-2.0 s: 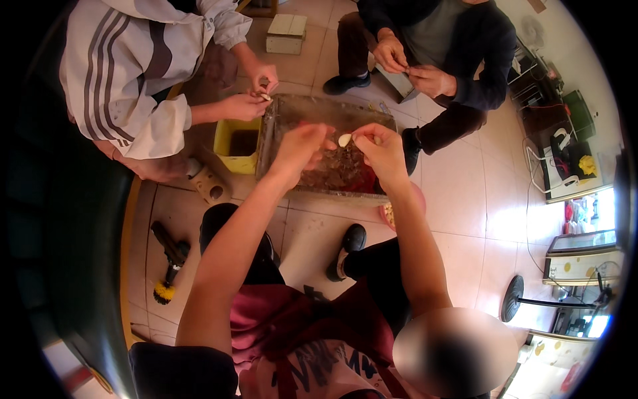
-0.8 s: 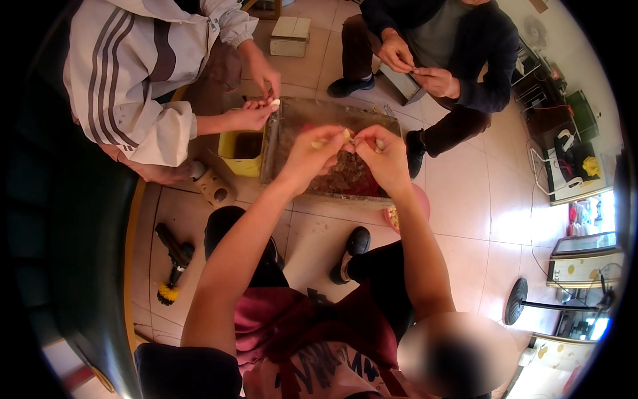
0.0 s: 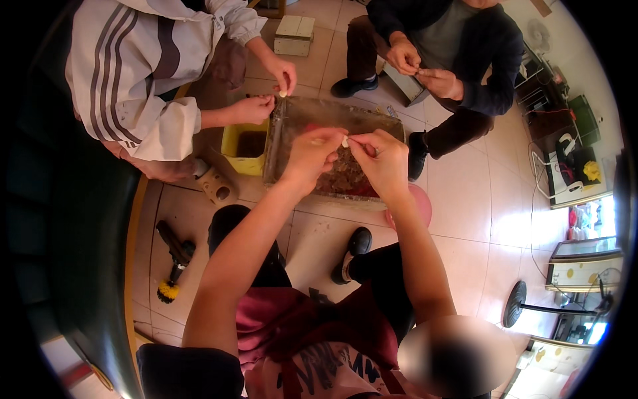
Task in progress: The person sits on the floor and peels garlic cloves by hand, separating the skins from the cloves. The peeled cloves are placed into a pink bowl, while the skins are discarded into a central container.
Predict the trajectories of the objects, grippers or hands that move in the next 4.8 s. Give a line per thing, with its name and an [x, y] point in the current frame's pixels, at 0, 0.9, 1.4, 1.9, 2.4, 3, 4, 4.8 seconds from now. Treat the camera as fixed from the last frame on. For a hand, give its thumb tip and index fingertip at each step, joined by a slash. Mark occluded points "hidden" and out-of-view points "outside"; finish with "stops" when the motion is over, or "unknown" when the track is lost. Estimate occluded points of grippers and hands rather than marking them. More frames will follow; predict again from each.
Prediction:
handful of unpeeled garlic cloves: hidden hidden [317, 140] [331, 152] [323, 145] hidden hidden hidden
handful of peeled garlic cloves: hidden hidden [395, 140] [378, 149] [379, 146] [379, 149] hidden [374, 148]
left hand: [338, 134]/[344, 134] [336, 133]/[342, 135] [341, 135]/[345, 133] [335, 119]/[352, 135] [352, 140]/[350, 127] [333, 139]/[343, 128] [339, 136]/[343, 141] [340, 137]/[345, 138]
right hand: [351, 145]/[354, 138] [349, 145]/[353, 139] [374, 136]/[379, 131] [374, 135]/[370, 127] [354, 144]/[356, 136] [354, 145]/[356, 140] [352, 148]/[356, 145] [353, 151]/[359, 149]

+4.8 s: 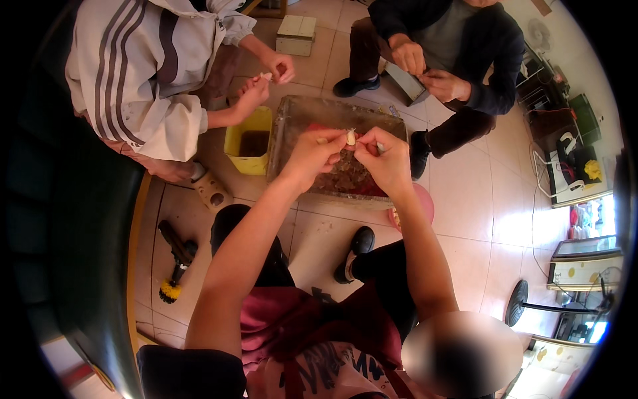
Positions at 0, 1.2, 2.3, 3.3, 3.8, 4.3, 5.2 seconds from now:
garlic clove: hidden hidden [335, 142] [344, 142] [352, 135] [351, 138] [350, 127]
handful of peeled garlic cloves: [380, 147] [388, 143] [377, 146] [373, 153] [395, 139] [384, 142] [386, 139]
left hand: [346, 136]/[351, 137] [348, 131]/[355, 134] [309, 108]/[351, 131] [344, 133]/[343, 137] [347, 135]/[350, 134] [346, 137]/[352, 139] [346, 129]/[347, 125]
right hand: [359, 149]/[365, 148] [365, 140]/[367, 137] [350, 149]/[348, 140] [355, 151]/[357, 147] [373, 134]/[380, 133] [362, 141]/[364, 138] [360, 131]/[362, 129]

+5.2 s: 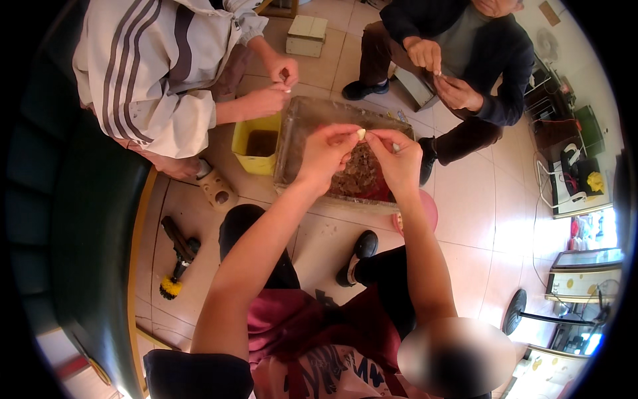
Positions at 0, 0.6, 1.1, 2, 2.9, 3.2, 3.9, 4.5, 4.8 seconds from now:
garlic clove: [361, 134] [361, 136] [361, 134] [360, 138] [362, 141] [379, 139] hidden hidden hidden
handful of peeled garlic cloves: [396, 147] [394, 145] [398, 149] [401, 148] [409, 149] hidden hidden [387, 161] hidden
left hand: [357, 135]/[358, 131] [358, 136]/[363, 136] [353, 133]/[357, 131] [354, 134]/[360, 133] [360, 141]/[363, 134] [352, 122]/[365, 134] [351, 131]/[361, 143] [355, 138]/[360, 144] [360, 144]/[355, 149]
right hand: [371, 138]/[373, 136] [369, 139]/[371, 140] [371, 140]/[375, 136] [378, 141]/[382, 134] [382, 143]/[388, 133] [387, 145]/[381, 142] [376, 143]/[369, 144] [369, 152]/[372, 146] [370, 152]/[367, 157]

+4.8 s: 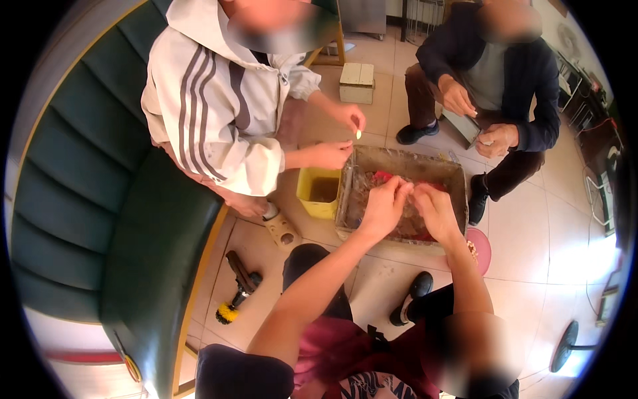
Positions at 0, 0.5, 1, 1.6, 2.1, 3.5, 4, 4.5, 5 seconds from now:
handful of peeled garlic cloves: hidden hidden hidden [448, 189] [443, 185] [440, 192] [431, 197] [437, 191] [444, 187]
left hand: [408, 185]/[405, 190] [410, 190]/[407, 199] [405, 176]/[411, 190] [404, 180]/[409, 180] [410, 180]/[415, 181] [400, 177]/[405, 178] [402, 181]/[407, 180] stops
right hand: [418, 192]/[416, 197] [416, 197]/[415, 199] [412, 197]/[416, 194] [427, 185]/[429, 179] [427, 181]/[430, 177] [417, 186]/[422, 182] [414, 191]/[417, 186] [422, 187]/[427, 185] [427, 181]/[429, 177]

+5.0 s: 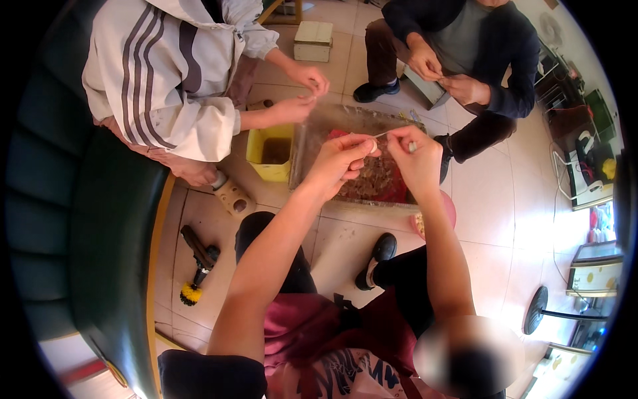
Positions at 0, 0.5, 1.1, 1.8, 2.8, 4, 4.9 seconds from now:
handful of peeled garlic cloves: [411, 147] [399, 156] [405, 151] [409, 152] [457, 157] hidden hidden
left hand: [370, 144]/[373, 142] [367, 146]/[373, 142] [364, 138]/[370, 150] [364, 139]/[373, 148] [355, 140]/[357, 137] [377, 145]/[384, 155] [372, 144]/[377, 141]
right hand: [391, 140]/[394, 136] [379, 153]/[382, 148] [382, 149]/[383, 142] [390, 146]/[393, 143] [462, 142]/[461, 145] [393, 153]/[394, 148] [388, 152]/[387, 145]

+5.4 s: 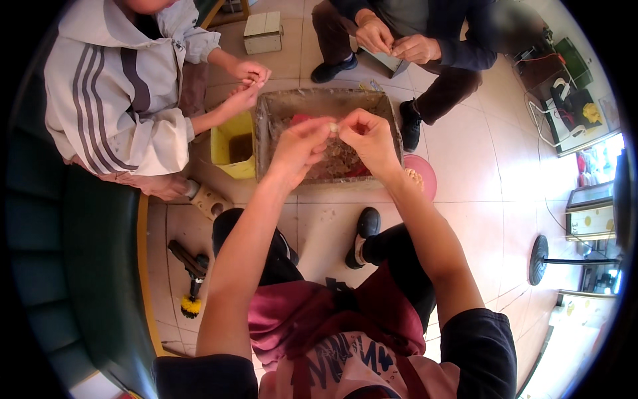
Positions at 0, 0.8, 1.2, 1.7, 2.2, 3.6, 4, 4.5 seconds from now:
right hand: [337, 127]/[338, 131] [336, 131]/[336, 124] [356, 114]/[356, 108] [334, 133]/[335, 126] [341, 124]/[345, 121] [339, 130]/[338, 122] [347, 118]/[347, 112] [338, 128]/[343, 123]

